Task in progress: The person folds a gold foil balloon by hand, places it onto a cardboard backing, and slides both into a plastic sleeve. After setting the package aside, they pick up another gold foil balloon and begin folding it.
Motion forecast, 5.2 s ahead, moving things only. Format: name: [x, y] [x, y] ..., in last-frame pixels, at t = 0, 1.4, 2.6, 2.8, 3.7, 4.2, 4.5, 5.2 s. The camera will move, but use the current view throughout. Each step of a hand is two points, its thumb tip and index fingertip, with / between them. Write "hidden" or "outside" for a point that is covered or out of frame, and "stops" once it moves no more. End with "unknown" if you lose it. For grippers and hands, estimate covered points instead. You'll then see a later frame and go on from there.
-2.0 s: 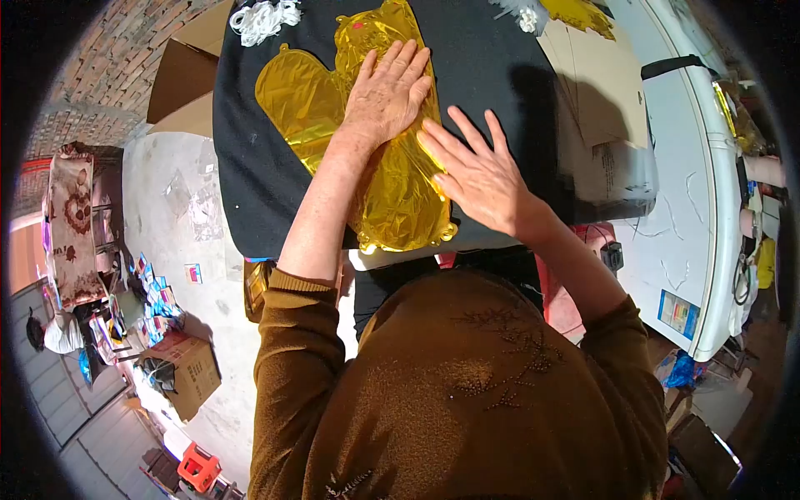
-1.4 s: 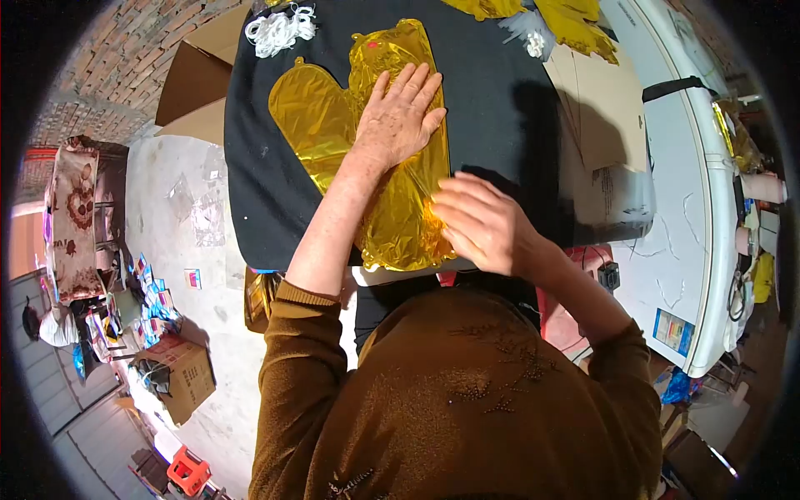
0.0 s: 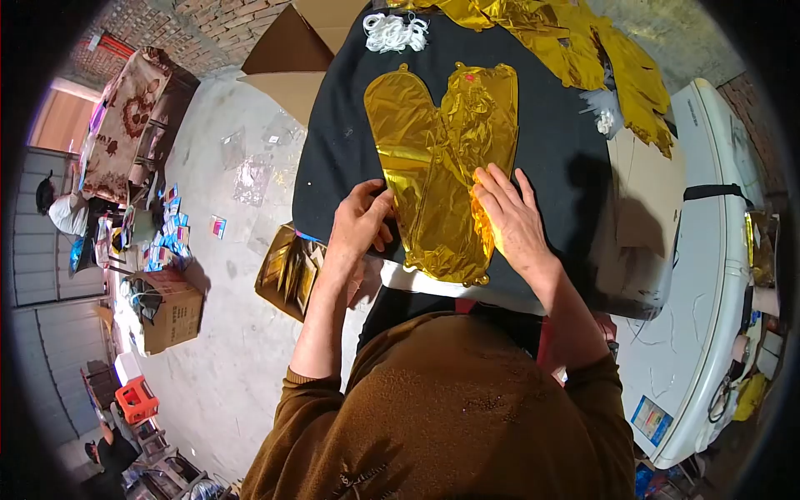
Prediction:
gold foil balloon: [448, 175] [475, 172] [460, 184] [461, 176] [468, 175] [469, 175] [470, 184] [469, 174]
left hand: [387, 191]/[382, 187] [474, 195]/[476, 152] [420, 232]/[406, 223] [418, 232]/[407, 228] [429, 214]/[431, 207] [431, 215]/[436, 198] stops
right hand: [489, 209]/[479, 189] [504, 181]/[500, 157] [471, 163]/[459, 150] [480, 150]/[469, 137] [501, 140]/[494, 131] [475, 146]/[456, 131] [431, 161]/[438, 153] [443, 113]/[451, 108]

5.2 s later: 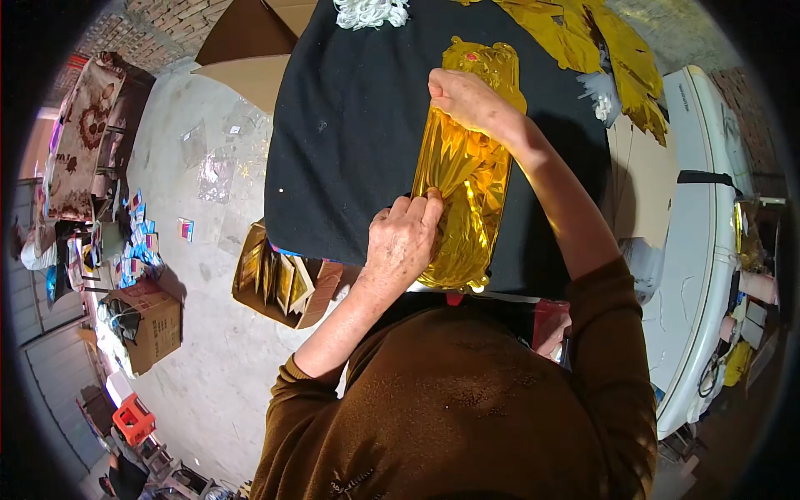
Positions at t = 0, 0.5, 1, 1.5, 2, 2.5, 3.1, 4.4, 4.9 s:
left hand: [426, 219]/[434, 195] [444, 221]/[440, 187] [458, 140]/[473, 114] [477, 146]/[489, 113] [481, 152]/[491, 110] [465, 127]/[452, 76] [439, 184]/[412, 181] [433, 138]/[426, 117] [462, 217]/[495, 181]
right hand: [431, 98]/[441, 92] [512, 146]/[510, 137] [494, 201]/[487, 182] [470, 250]/[467, 210] [532, 113]/[540, 97] [515, 77]/[517, 57] [483, 82]/[466, 78] [522, 153]/[531, 141] [532, 225]/[533, 186]

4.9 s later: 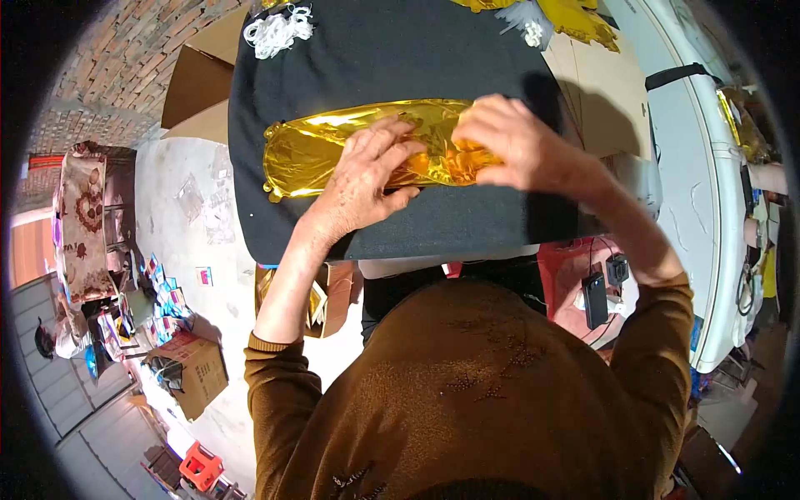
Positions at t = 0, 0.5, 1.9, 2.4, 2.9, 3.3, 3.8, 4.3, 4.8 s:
gold foil balloon: [400, 147] [399, 147] [404, 143] [402, 145] [403, 143] [401, 145] [401, 145] [398, 146] [382, 148]
left hand: [407, 187]/[422, 142] [424, 179]/[425, 155] [440, 156]/[424, 123] [432, 146]/[422, 137] [422, 164]/[426, 152] [422, 172]/[421, 154] [447, 150]/[440, 110] [442, 160]/[438, 114] [435, 152]/[419, 103]
right hand: [479, 172]/[461, 133] [474, 169]/[472, 161] [463, 132]/[447, 145] [471, 134]/[481, 114] [462, 160]/[454, 145] [462, 169]/[460, 161] [461, 172]/[460, 163] [413, 166]/[404, 103] [411, 157]/[412, 98]

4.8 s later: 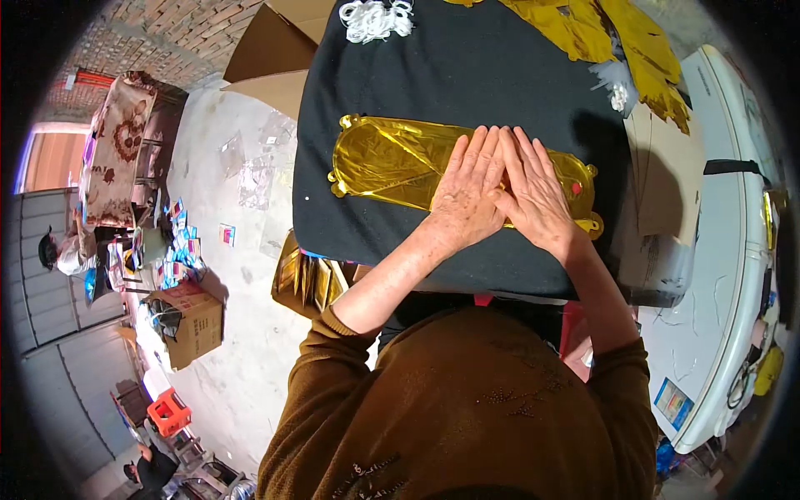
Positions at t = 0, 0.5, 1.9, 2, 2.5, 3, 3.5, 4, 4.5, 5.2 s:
gold foil balloon: [460, 172] [464, 175] [456, 169] [455, 169] [468, 171] [477, 174] [488, 178] [478, 175] stops
left hand: [507, 190]/[507, 139] [476, 169]/[470, 126] [344, 141]/[333, 148] [343, 142]/[333, 149] [363, 130]/[342, 107] [473, 158]/[472, 120] [473, 162]/[473, 123] [474, 161]/[473, 121] [482, 172]/[475, 120] [487, 178]/[476, 120]
right hand: [487, 190]/[502, 132] [481, 194]/[503, 135] [483, 191]/[500, 135] [483, 191]/[500, 135] [480, 191]/[503, 136] [478, 192]/[503, 137] [522, 200]/[547, 154] [500, 236]/[504, 191] [501, 253]/[496, 227] [542, 221]/[539, 202]

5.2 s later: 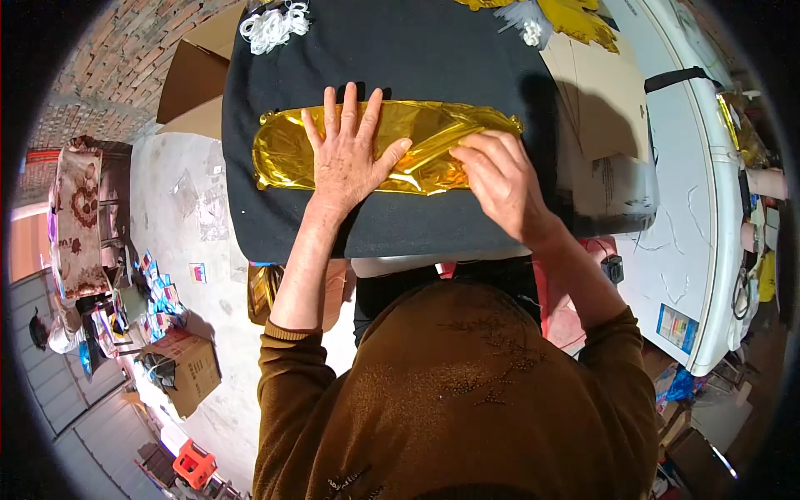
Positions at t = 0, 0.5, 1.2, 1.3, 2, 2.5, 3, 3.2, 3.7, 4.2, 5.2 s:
gold foil balloon: [394, 145] [400, 148] [400, 152] [401, 150] [423, 167] [430, 175] [437, 171] [437, 168] [419, 145] [418, 138] [409, 131]
left hand: [406, 144]/[379, 91] [405, 143]/[383, 92] [417, 150]/[399, 88] [417, 150]/[401, 86] [432, 235]/[440, 186] [433, 257]/[441, 212] [424, 238]/[437, 214] [427, 237]/[436, 214] [422, 230]/[420, 211] [413, 207]/[410, 202] [405, 210]/[392, 204]
right hand: [470, 170]/[459, 151] [499, 155]/[491, 125] [434, 121]/[452, 107] [437, 124]/[452, 113] [460, 159]/[473, 158] [473, 173]/[477, 179] [511, 183]/[501, 172] [515, 195]/[497, 172] [481, 182]/[475, 172] [486, 203]/[474, 172] [472, 173]/[471, 166]

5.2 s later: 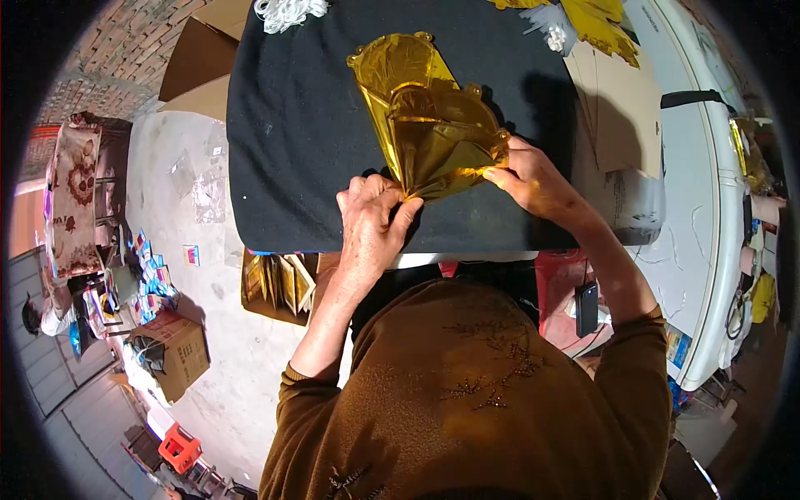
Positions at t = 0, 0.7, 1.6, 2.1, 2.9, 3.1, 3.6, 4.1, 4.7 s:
gold foil balloon: [428, 125] [418, 117] [415, 113] [417, 114] [412, 107] [414, 107] [409, 105] [416, 109] [419, 111]
left hand: [417, 207]/[403, 199] [410, 194]/[394, 179] [417, 160]/[363, 105] [401, 138]/[371, 90] [474, 205]/[466, 142] stops
right hand: [488, 174]/[488, 167] [485, 159]/[497, 160] [483, 160]/[491, 158] [482, 159]/[490, 159] [484, 158]/[491, 156] [482, 158]/[490, 155] [428, 76]/[422, 66] [413, 92]/[402, 91] [406, 100]/[404, 97]

